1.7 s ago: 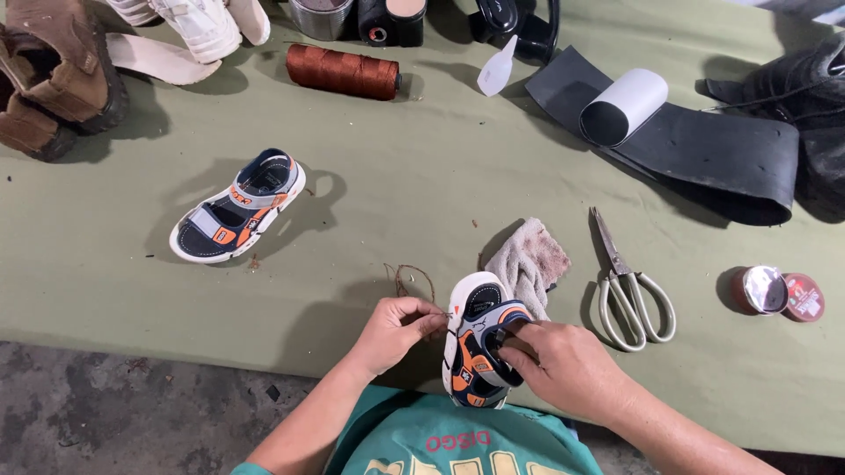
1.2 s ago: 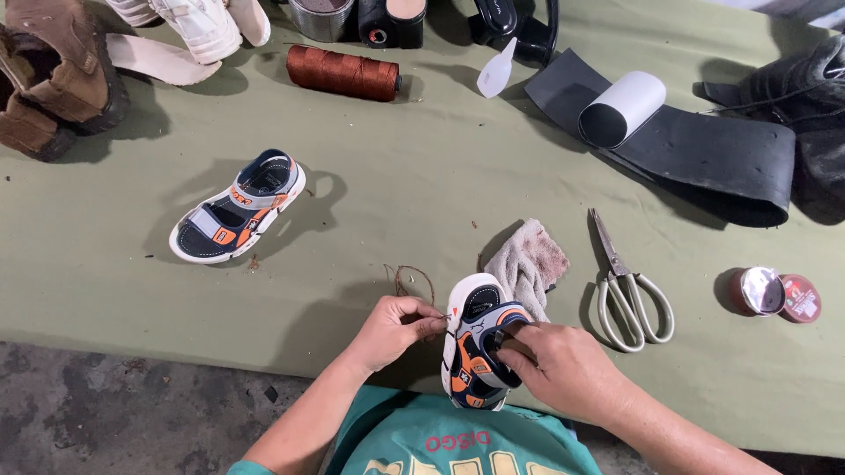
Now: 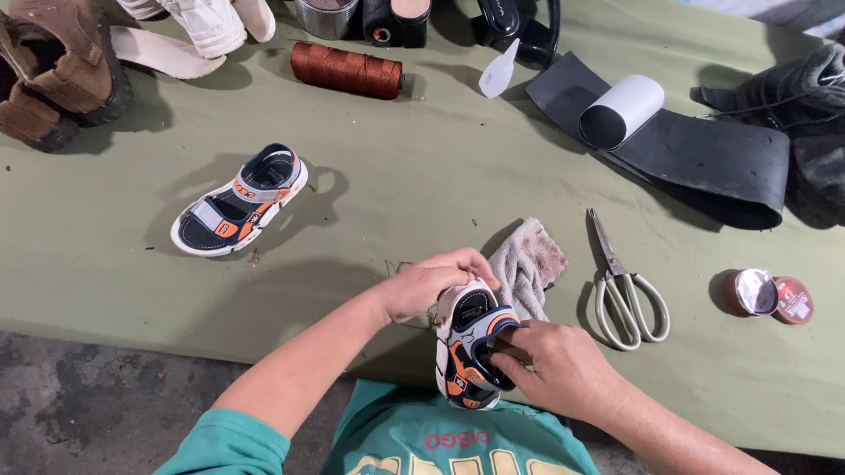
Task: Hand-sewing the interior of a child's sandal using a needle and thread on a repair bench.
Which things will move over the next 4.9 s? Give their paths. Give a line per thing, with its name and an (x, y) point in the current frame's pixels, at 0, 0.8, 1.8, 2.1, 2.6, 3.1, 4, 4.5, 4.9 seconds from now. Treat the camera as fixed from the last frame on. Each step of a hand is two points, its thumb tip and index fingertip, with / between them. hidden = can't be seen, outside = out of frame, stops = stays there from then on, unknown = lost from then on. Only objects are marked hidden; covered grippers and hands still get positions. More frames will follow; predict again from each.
navy and orange child's sandal: (473, 346) (478, 355) (480, 359) (478, 357) (488, 371) (494, 378) (495, 356) (497, 377) (497, 374)
wooden-handled sewing awl: hidden hidden (510, 363) (508, 358) (522, 382) (532, 387) (522, 361) (530, 392) (528, 388)
left hand: (468, 278)/(492, 286) (490, 316)/(505, 314) (480, 321)/(499, 318) (489, 321)/(503, 318) (486, 341)/(506, 335) (489, 348)/(512, 343) (512, 320)/(511, 314) (507, 351)/(514, 341) (500, 349)/(507, 342)
right hand: (496, 356)/(524, 361) (514, 365)/(523, 365) (514, 375)/(541, 372) (511, 373)/(528, 363) (531, 397)/(551, 385) (539, 403)/(551, 384) (526, 376)/(552, 381) (540, 412)/(554, 394) (540, 409)/(548, 387)

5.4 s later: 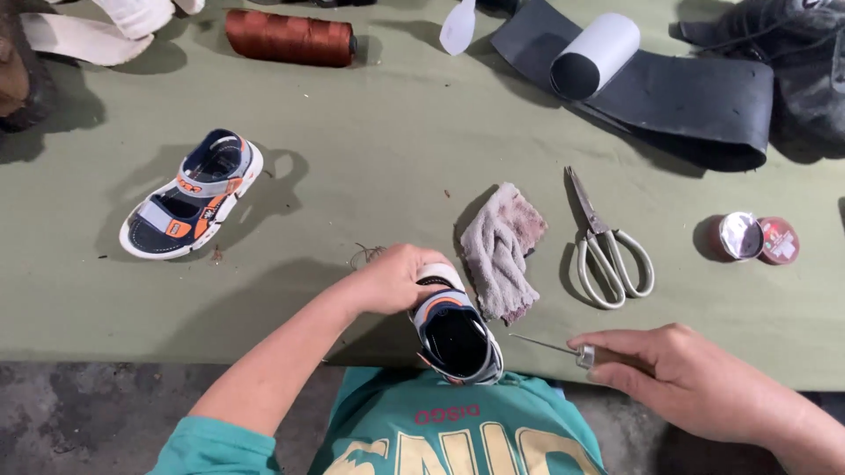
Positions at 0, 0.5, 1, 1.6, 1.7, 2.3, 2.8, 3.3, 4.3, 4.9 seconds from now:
navy and orange child's sandal: (454, 329) (450, 322) (427, 310) (431, 304) (429, 303) (427, 306) (430, 306) (429, 306) (425, 309) (423, 309)
wooden-handled sewing awl: (594, 356) (532, 362) (547, 247) (516, 252) (514, 258) (449, 295) (452, 296) (450, 295) (444, 295) (443, 294)
left hand: (446, 289)/(452, 287) (448, 269)/(448, 279) (436, 247)/(435, 255) (416, 242)/(409, 214) (410, 254)/(402, 223) (396, 275)/(399, 260) (396, 280)/(408, 279) (401, 280)/(395, 290) (367, 279)/(378, 289) (372, 275)/(378, 287)
right hand: (595, 366)/(570, 350) (534, 388)/(518, 343) (536, 261)/(544, 232) (508, 266)/(517, 242) (508, 273)/(511, 247) (460, 311)/(455, 293) (462, 308)/(460, 289) (459, 305)/(456, 286) (453, 306)/(448, 285) (452, 303)/(448, 286)

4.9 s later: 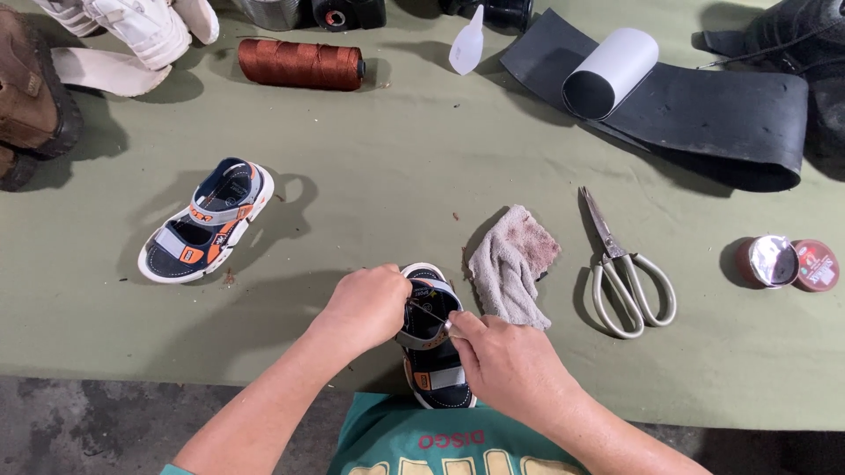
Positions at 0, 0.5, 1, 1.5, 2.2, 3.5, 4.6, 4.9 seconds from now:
navy and orange child's sandal: (432, 338) (431, 339) (432, 339) (431, 339) (439, 337) (432, 343) (454, 334) (454, 335)
wooden-handled sewing awl: (450, 326) (450, 329) (451, 333) (446, 337) (491, 308) (546, 289) stops
length of brown thread: hidden hidden hidden hidden hidden (404, 277) (385, 279) (385, 279)
left hand: (380, 302)/(387, 315) (376, 303)/(387, 312) (392, 300)/(386, 320) (399, 298)/(392, 320) (413, 298)/(406, 309) (397, 283)/(403, 271) (410, 308)/(403, 316) (401, 305)/(403, 310)
right hand: (460, 336)/(456, 317) (460, 338)/(455, 317) (460, 344)/(455, 323) (457, 350)/(451, 329) (499, 328)/(495, 302) (432, 299)/(429, 304) (450, 304)/(450, 308) (454, 302)/(454, 307)

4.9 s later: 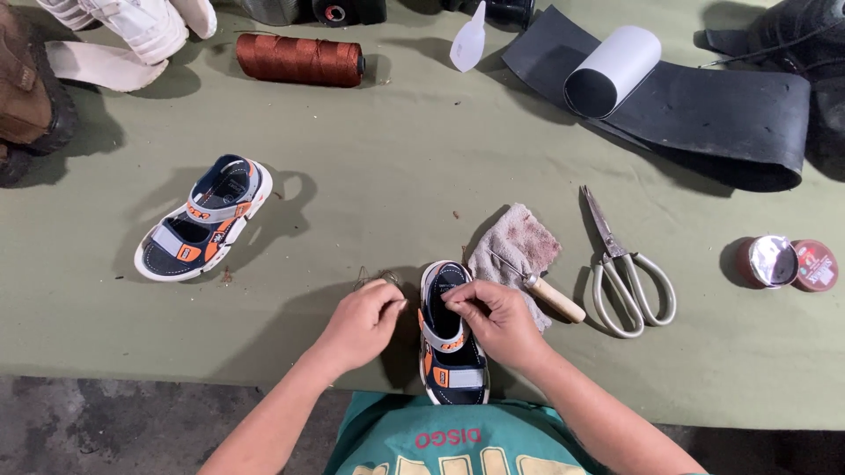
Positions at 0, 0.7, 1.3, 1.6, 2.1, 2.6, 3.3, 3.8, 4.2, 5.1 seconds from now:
length of brown thread: (382, 278) (415, 296) (388, 285) (378, 301) (385, 284) (356, 290) (371, 296) (310, 292) stops
left hand: (398, 304)/(400, 310) (406, 302)/(408, 287) (407, 314)/(409, 323) (360, 337)/(346, 362) (367, 312)/(363, 298) (421, 319)/(420, 302) (363, 310)/(368, 312) (389, 315)/(379, 295) (420, 354)/(417, 336) (423, 351)/(429, 342)
right hand: (452, 302)/(452, 307) (450, 302)/(452, 305) (457, 306)/(454, 308) (455, 311)/(449, 314) (455, 303)/(450, 308) (454, 300)/(453, 305) (469, 300)/(466, 303) (538, 292)/(552, 264) (525, 316)/(529, 301) (451, 310)/(465, 312)

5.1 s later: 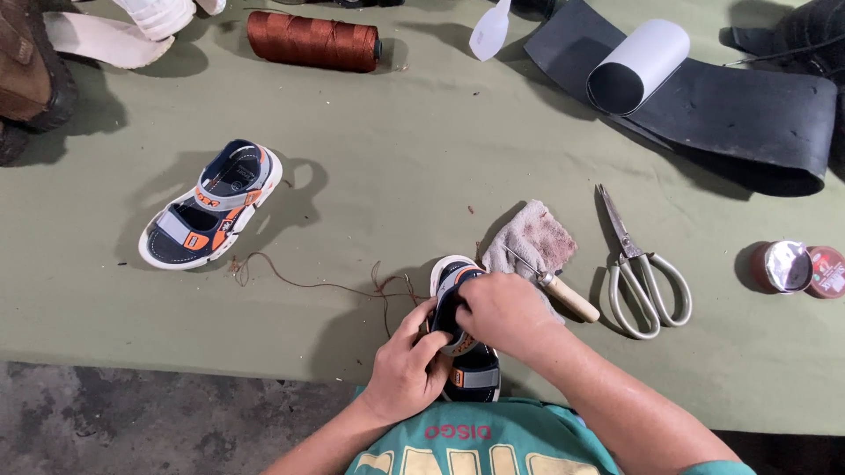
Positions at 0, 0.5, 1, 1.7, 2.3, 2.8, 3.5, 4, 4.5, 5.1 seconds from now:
wooden-handled sewing awl: (557, 289) (557, 289) (557, 289) (557, 284) (530, 335) (504, 315) (497, 314) (494, 310) (490, 306) (495, 299)
left hand: (437, 348)/(445, 339) (447, 361)/(440, 341) (443, 308)/(449, 304) (460, 285)/(459, 284) (461, 288)/(462, 287) (465, 288)/(464, 285) (467, 286)/(466, 288) (465, 286)/(466, 286) (439, 286)/(461, 267) (434, 336)/(448, 273)
right hand: (465, 306)/(478, 309) (463, 298)/(476, 304) (471, 300)/(468, 294) (555, 299)/(563, 274) (544, 348)/(526, 322) (516, 331)/(518, 313) (506, 325)/(518, 315) (503, 321)/(517, 317) (501, 317)/(507, 312) (508, 304)/(487, 292)

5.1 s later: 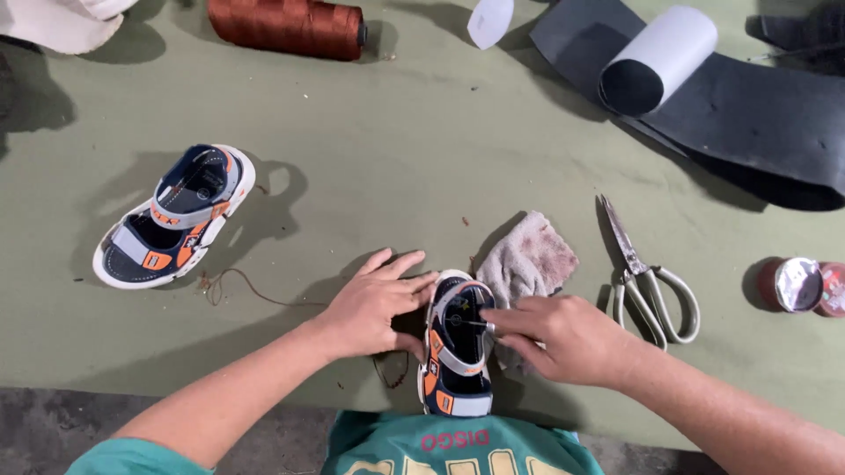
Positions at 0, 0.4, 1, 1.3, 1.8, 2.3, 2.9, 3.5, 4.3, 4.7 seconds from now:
navy and orange child's sandal: (456, 346) (453, 341) (451, 341) (451, 343) (458, 348) (484, 379) (480, 375) (472, 377) stops
wooden-handled sewing awl: (491, 327) (480, 326) (478, 325) (482, 323) (494, 328) (541, 371) (529, 371) (514, 375) (506, 377) (498, 373)
length of brown thread: (284, 303) (284, 303) (284, 303) (284, 303) (284, 303) (284, 303) (340, 317) (355, 331) (356, 331) (355, 321)
left hand: (424, 362)/(441, 290) (429, 356)/(437, 290) (428, 353)/(440, 289) (429, 360)/(440, 289) (432, 364)/(444, 281) (458, 409)/(469, 316) (444, 364)/(452, 334) (459, 370)/(478, 351) (453, 378)/(469, 356) (433, 353)/(440, 354)
right hand: (505, 333)/(483, 317) (502, 340)/(479, 319) (488, 332)/(467, 314) (490, 323)/(470, 314) (499, 340)/(480, 322) (530, 390)/(513, 368) (530, 385)/(517, 359) (520, 396)/(505, 361) (509, 390)/(494, 374) (510, 386)/(494, 366)

